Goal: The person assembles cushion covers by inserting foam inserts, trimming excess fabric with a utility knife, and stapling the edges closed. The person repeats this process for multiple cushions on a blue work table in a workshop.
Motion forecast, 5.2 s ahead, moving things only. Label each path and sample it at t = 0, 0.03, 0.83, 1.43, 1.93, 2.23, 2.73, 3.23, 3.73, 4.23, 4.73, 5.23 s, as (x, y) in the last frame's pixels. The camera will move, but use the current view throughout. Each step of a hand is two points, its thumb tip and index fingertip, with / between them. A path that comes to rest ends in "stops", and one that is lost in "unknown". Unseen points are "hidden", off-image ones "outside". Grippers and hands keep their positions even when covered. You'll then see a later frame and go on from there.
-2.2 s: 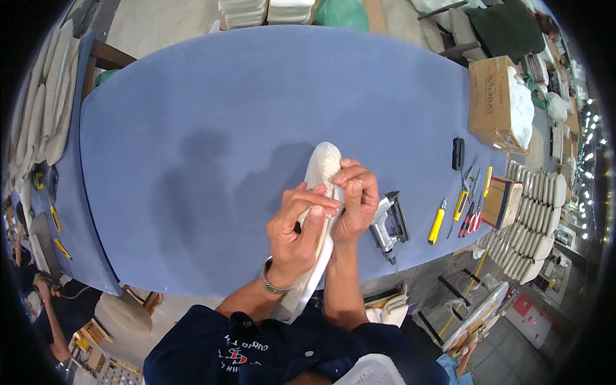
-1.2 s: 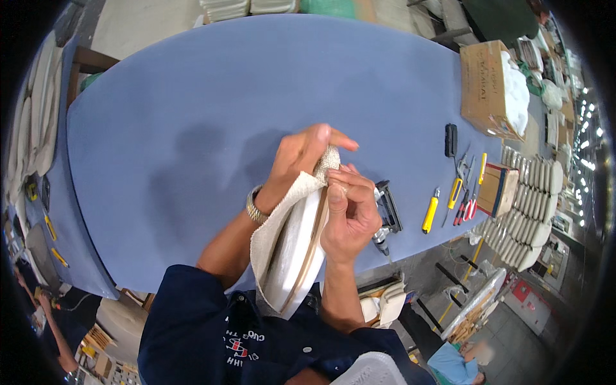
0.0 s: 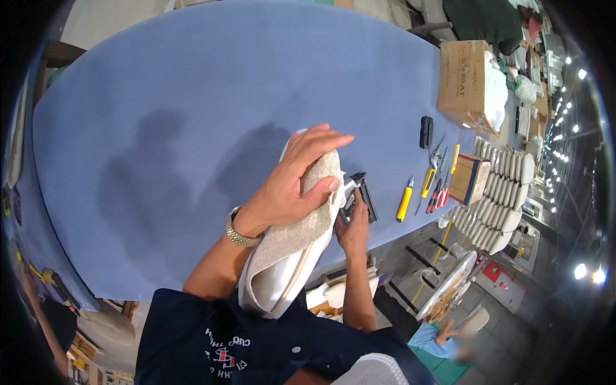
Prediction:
beige fabric-covered cushion panel: (296, 229) (297, 229) (306, 230) (306, 225) (301, 219) (301, 224) (284, 219) (249, 234) (349, 349) (347, 334) (320, 345) (191, 274)
silver pneumatic staple gun: (356, 197) (357, 199) (392, 227) (388, 212) (376, 204) (378, 198) (366, 193) (348, 198) (352, 207) stops
left hand: (330, 181)/(346, 142) (330, 183)/(347, 143) (330, 195)/(360, 145) (335, 187)/(359, 135) (367, 124)/(342, 151) (370, 124)/(343, 149) (344, 103)/(333, 131) (277, 158)/(248, 133) (334, 355)/(318, 370) (378, 337)/(378, 343) (341, 378)/(302, 379) outside/(143, 369)
right hand: (341, 214)/(358, 189) (340, 214)/(358, 188) (378, 246)/(381, 187) (382, 232)/(369, 166) (365, 228)/(365, 161) (369, 221)/(362, 155) (361, 212)/(361, 161) (341, 206)/(353, 186) (440, 327)/(405, 314) (457, 299)/(408, 285) (384, 367)/(302, 308) (219, 143)/(214, 150)

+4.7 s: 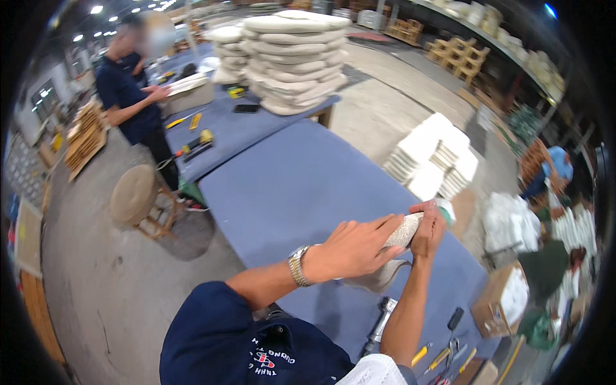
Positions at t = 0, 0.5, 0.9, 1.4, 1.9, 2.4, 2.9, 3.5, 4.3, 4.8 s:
beige fabric-covered cushion panel: (390, 252) (353, 217) (319, 239) (358, 269) (365, 270) (371, 269) (353, 258) (351, 263) (333, 244) (328, 243)
left hand: (399, 251)/(397, 221) (360, 190)/(351, 175) (310, 231)/(302, 205) (307, 290)/(306, 266) (331, 287)/(333, 259) (366, 277)/(366, 250) (345, 258)/(341, 236) (316, 248)/(311, 255) (282, 271)/(287, 273) (298, 289)/(290, 265)
right hand: (433, 203)/(413, 209) (387, 215)/(375, 223) (371, 237)/(357, 242) (400, 235)/(399, 244) (434, 239)/(428, 231) (417, 236)/(408, 230) (385, 269)/(388, 264) (348, 299)/(348, 296) (295, 280)/(299, 276) (296, 278)/(299, 275)

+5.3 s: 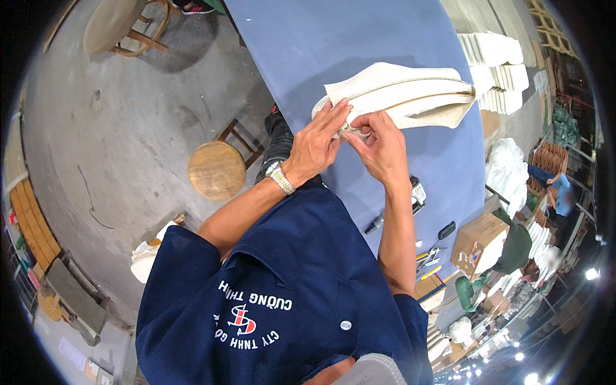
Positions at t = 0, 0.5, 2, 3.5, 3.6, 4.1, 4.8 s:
beige fabric-covered cushion panel: (399, 98) (390, 88) (399, 94) (391, 104) (392, 103) (400, 96) (418, 124)
silver pneumatic staple gun: (414, 197) (414, 197) (420, 204) (362, 175) (363, 175) (378, 179) (397, 218)
left hand: (338, 139)/(350, 107) (337, 127)/(335, 100) (335, 123)/(347, 96) (321, 144)/(333, 106) (320, 145)/(335, 106) (328, 121)/(334, 91) (394, 41)/(441, 54)
right hand: (349, 133)/(357, 126) (350, 115)/(356, 115) (421, 200)/(422, 194) (351, 178)/(357, 156) (351, 179)/(358, 156) (363, 192)/(375, 173) (408, 199)/(425, 191)

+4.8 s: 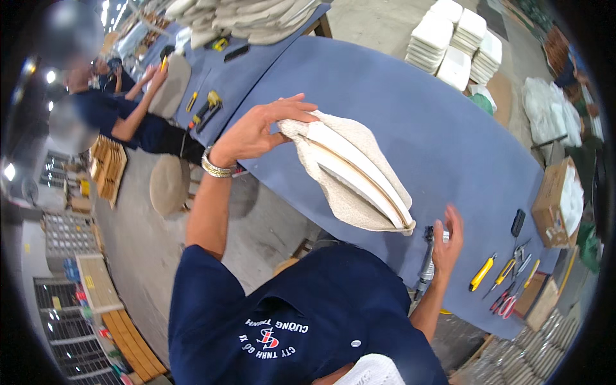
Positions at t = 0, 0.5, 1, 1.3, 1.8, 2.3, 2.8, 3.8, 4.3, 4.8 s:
beige fabric-covered cushion panel: (348, 171) (377, 132) (408, 194) (403, 188) (405, 192) (403, 197) (403, 195) (403, 198) (405, 196) (407, 191)
yellow utility knife: (482, 272) (482, 272) (482, 272) (482, 272) (486, 246) (454, 168) (452, 166) (451, 165) (450, 174) (471, 179)
left hand: (291, 141)/(315, 122) (363, 119)/(370, 113) (437, 165)/(425, 134) (436, 131)/(439, 118) (437, 133)/(434, 129) (439, 131)/(436, 129) (440, 131)/(437, 129) (441, 130)/(437, 130) (441, 131)/(439, 132) (439, 139)/(437, 135)
right hand: (434, 225)/(448, 207) (360, 171)/(404, 138) (404, 202)/(425, 187) (463, 243)/(475, 242) (484, 243)/(484, 242) (450, 154)/(452, 158) (447, 155)/(450, 157) (445, 149)/(448, 153) (444, 162)/(447, 165) (463, 168)/(465, 169)

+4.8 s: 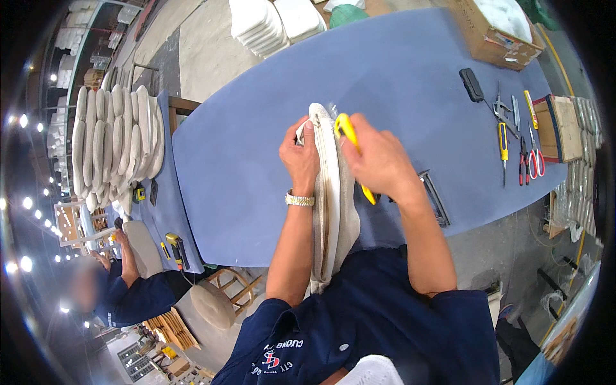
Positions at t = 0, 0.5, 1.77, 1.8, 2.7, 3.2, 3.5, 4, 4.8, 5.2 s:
beige fabric-covered cushion panel: (329, 197) (331, 192) (333, 199) (333, 199) (333, 195) (334, 198) (333, 194) (339, 197) (305, 202) (306, 213)
yellow utility knife: (353, 154) (352, 148) (341, 161) (341, 161) (341, 158) (342, 165) (365, 170) (430, 159) stops
left hand: (310, 125)/(308, 120) (318, 128)/(318, 118) (312, 132)/(310, 128) (312, 132)/(310, 128) (316, 129)/(314, 125) (309, 127)/(310, 128) (315, 129)/(313, 124) (376, 174)/(376, 163) (269, 255)/(284, 240) (276, 257)/(288, 242)
right hand: (344, 142)/(353, 131) (345, 139)/(354, 134) (334, 148)/(342, 144) (334, 148)/(341, 144) (331, 145)/(341, 142) (333, 154)/(343, 147) (357, 158)/(363, 148) (381, 134)/(380, 121) (311, 125)/(296, 112) (298, 250)/(289, 251)

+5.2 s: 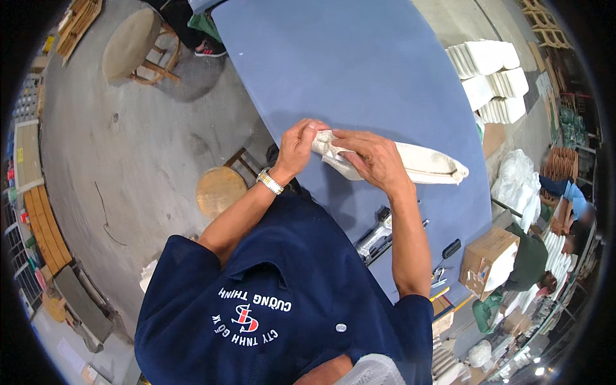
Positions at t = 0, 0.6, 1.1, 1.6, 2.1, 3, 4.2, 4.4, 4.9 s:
beige fabric-covered cushion panel: (395, 160) (369, 148) (372, 134) (375, 133) (354, 183) (354, 197) (365, 198) stops
yellow utility knife: (424, 223) (424, 223) (424, 223) (424, 223) (424, 223) (424, 223) (406, 224) (391, 201) (386, 193)
left hand: (311, 122)/(324, 128) (361, 60)/(362, 92) (396, 83)/(373, 62) (427, 104)/(430, 66) (417, 166)/(418, 154) (418, 181)/(422, 176) (419, 177)/(419, 176) stops
right hand: (344, 154)/(336, 142) (386, 103)/(382, 105) (408, 81)/(397, 83) (437, 109)/(427, 115) (430, 170)/(429, 175) (417, 187)/(420, 191) (425, 221)/(423, 212) (417, 196)/(407, 191) (410, 191)/(401, 187)

